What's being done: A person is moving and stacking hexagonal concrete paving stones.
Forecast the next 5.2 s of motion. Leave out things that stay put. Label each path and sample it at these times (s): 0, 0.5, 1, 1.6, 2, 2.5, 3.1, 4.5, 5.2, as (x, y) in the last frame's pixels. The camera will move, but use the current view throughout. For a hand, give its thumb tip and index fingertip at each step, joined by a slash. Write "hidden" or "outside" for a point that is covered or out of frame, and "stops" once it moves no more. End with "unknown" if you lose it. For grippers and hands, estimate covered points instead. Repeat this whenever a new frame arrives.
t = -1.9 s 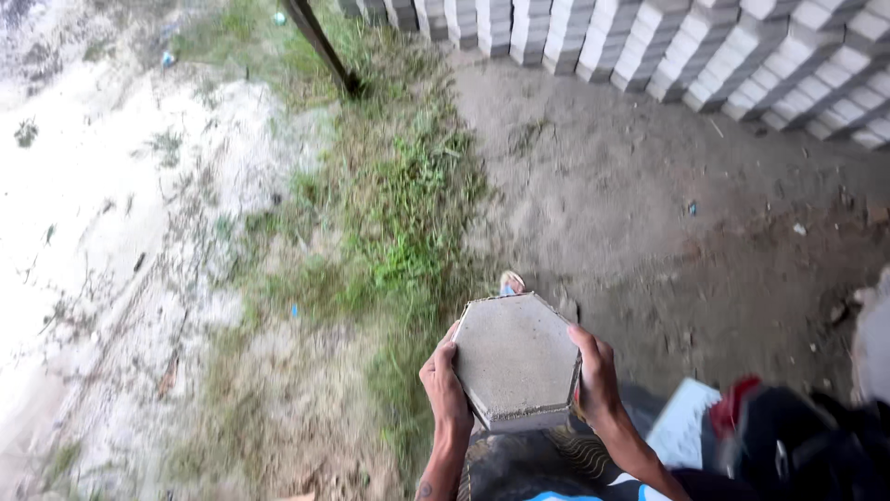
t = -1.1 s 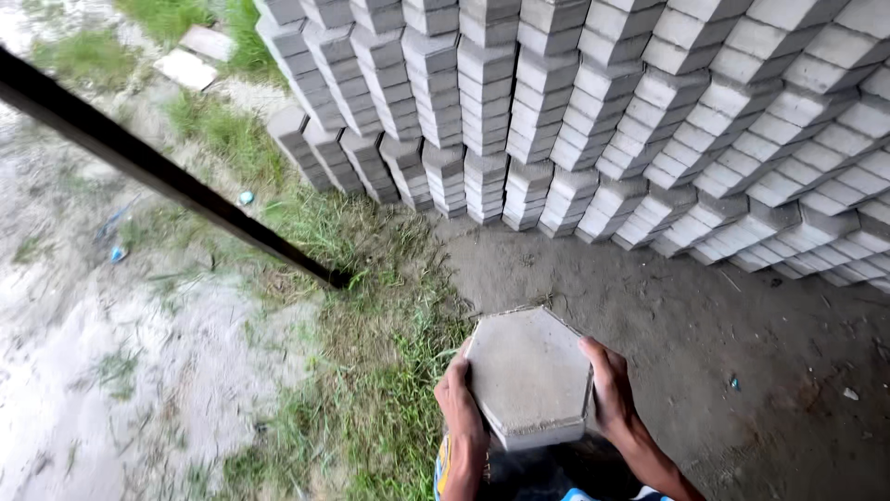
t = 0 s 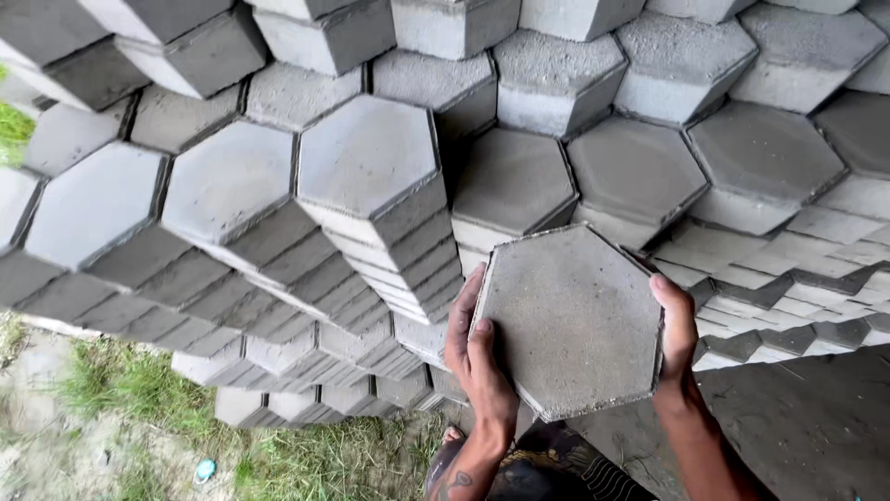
light gray hexagonal paver stack: (573, 320) (547, 176) (556, 162) (548, 163) (525, 135) (524, 131) (519, 136) hidden hidden
left hand: (482, 324)/(480, 278) (469, 220)/(438, 207) (592, 227)/(596, 216) (583, 225)/(595, 207) (552, 196)/(557, 175) (536, 203)/(546, 177) (527, 206)/(532, 178) (780, 437)/(777, 450) outside
right hand: (660, 281)/(629, 265) (634, 113)/(598, 108) (609, 204)/(581, 192) (602, 187)/(575, 189) (571, 152)/(550, 158) (595, 135)/(570, 139) (588, 156)/(570, 149) outside outside

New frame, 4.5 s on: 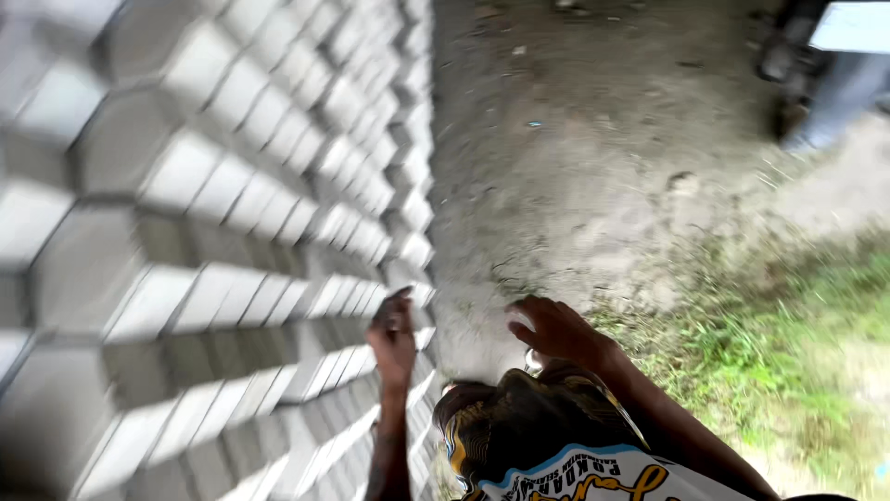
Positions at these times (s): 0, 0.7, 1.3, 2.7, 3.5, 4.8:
left hand: (401, 306)/(414, 305) (863, 244)/(859, 255) outside outside outside outside
right hand: (511, 329)/(511, 314) (822, 254)/(827, 229) outside outside outside outside

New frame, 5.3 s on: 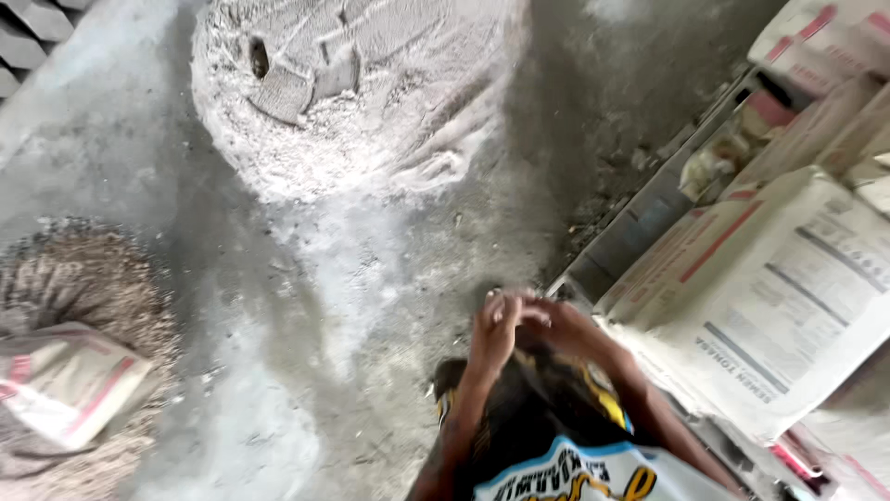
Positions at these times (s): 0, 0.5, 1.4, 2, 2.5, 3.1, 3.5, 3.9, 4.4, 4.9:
left hand: (520, 301)/(534, 301) (456, 96)/(467, 105) outside outside outside outside outside outside outside outside
right hand: (515, 325)/(512, 308) (495, 91)/(491, 97) outside outside outside outside outside outside outside outside

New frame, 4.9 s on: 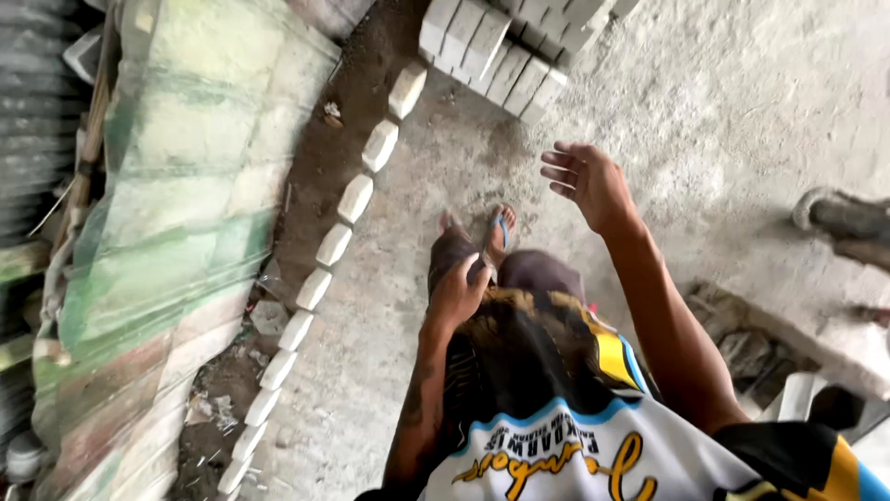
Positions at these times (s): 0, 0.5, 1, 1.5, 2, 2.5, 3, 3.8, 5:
darker gray hexagonal paver stack: (537, 88) (537, 88) (523, 99) (515, 105) (547, 129) (478, 130) (443, 300) outside outside
left hand: (489, 269)/(477, 258) (483, 103)/(484, 112) (461, 85)/(468, 99) (462, 80)/(468, 88) (467, 85)/(456, 104) (424, 207)/(455, 210) (449, 422)/(475, 403) outside outside
right hand: (575, 151)/(555, 151) (522, 53)/(521, 63) (502, 23)/(505, 33) (506, 25)/(506, 47) (549, 40)/(543, 59) (444, 74)/(451, 80) (383, 320)/(395, 317) outside outside

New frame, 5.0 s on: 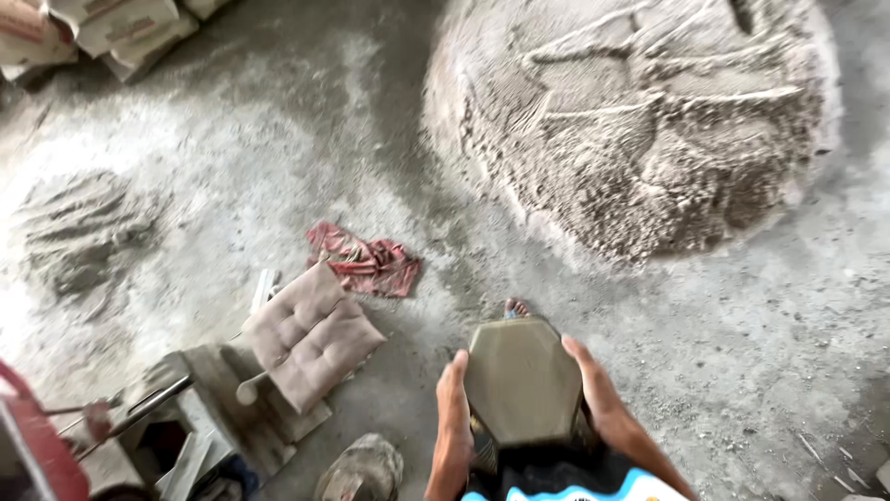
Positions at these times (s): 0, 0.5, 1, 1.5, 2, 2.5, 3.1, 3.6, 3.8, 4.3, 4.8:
darker gray hexagonal paver stack: (523, 381) (385, 138) outside outside outside outside outside outside outside outside outside
left hand: (458, 366)/(457, 368) (315, 102)/(353, 108) outside outside outside outside outside outside outside outside outside
right hand: (563, 347)/(539, 358) (423, 104)/(417, 130) outside outside outside outside outside outside outside outside outside

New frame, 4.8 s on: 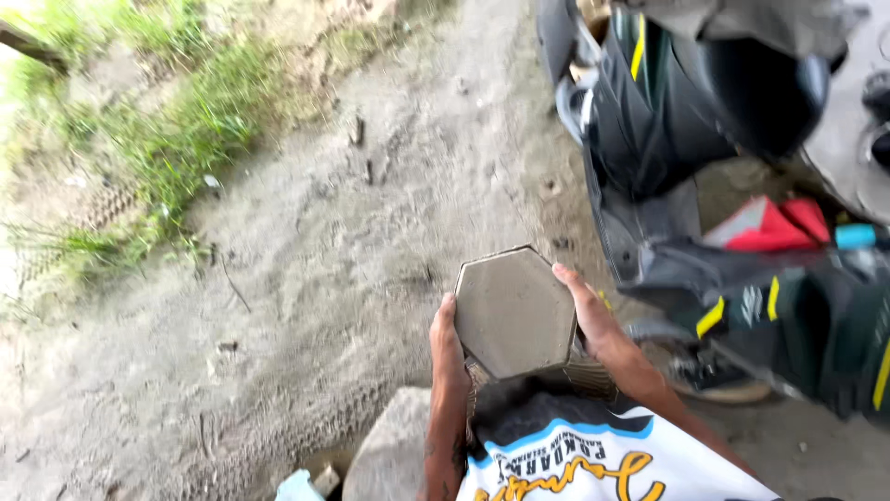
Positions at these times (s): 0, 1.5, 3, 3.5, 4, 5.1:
darker gray hexagonal paver stack: (515, 312) outside outside outside outside outside
left hand: (453, 289)/(463, 297) outside outside outside outside outside
right hand: (554, 260)/(541, 270) outside outside outside outside outside

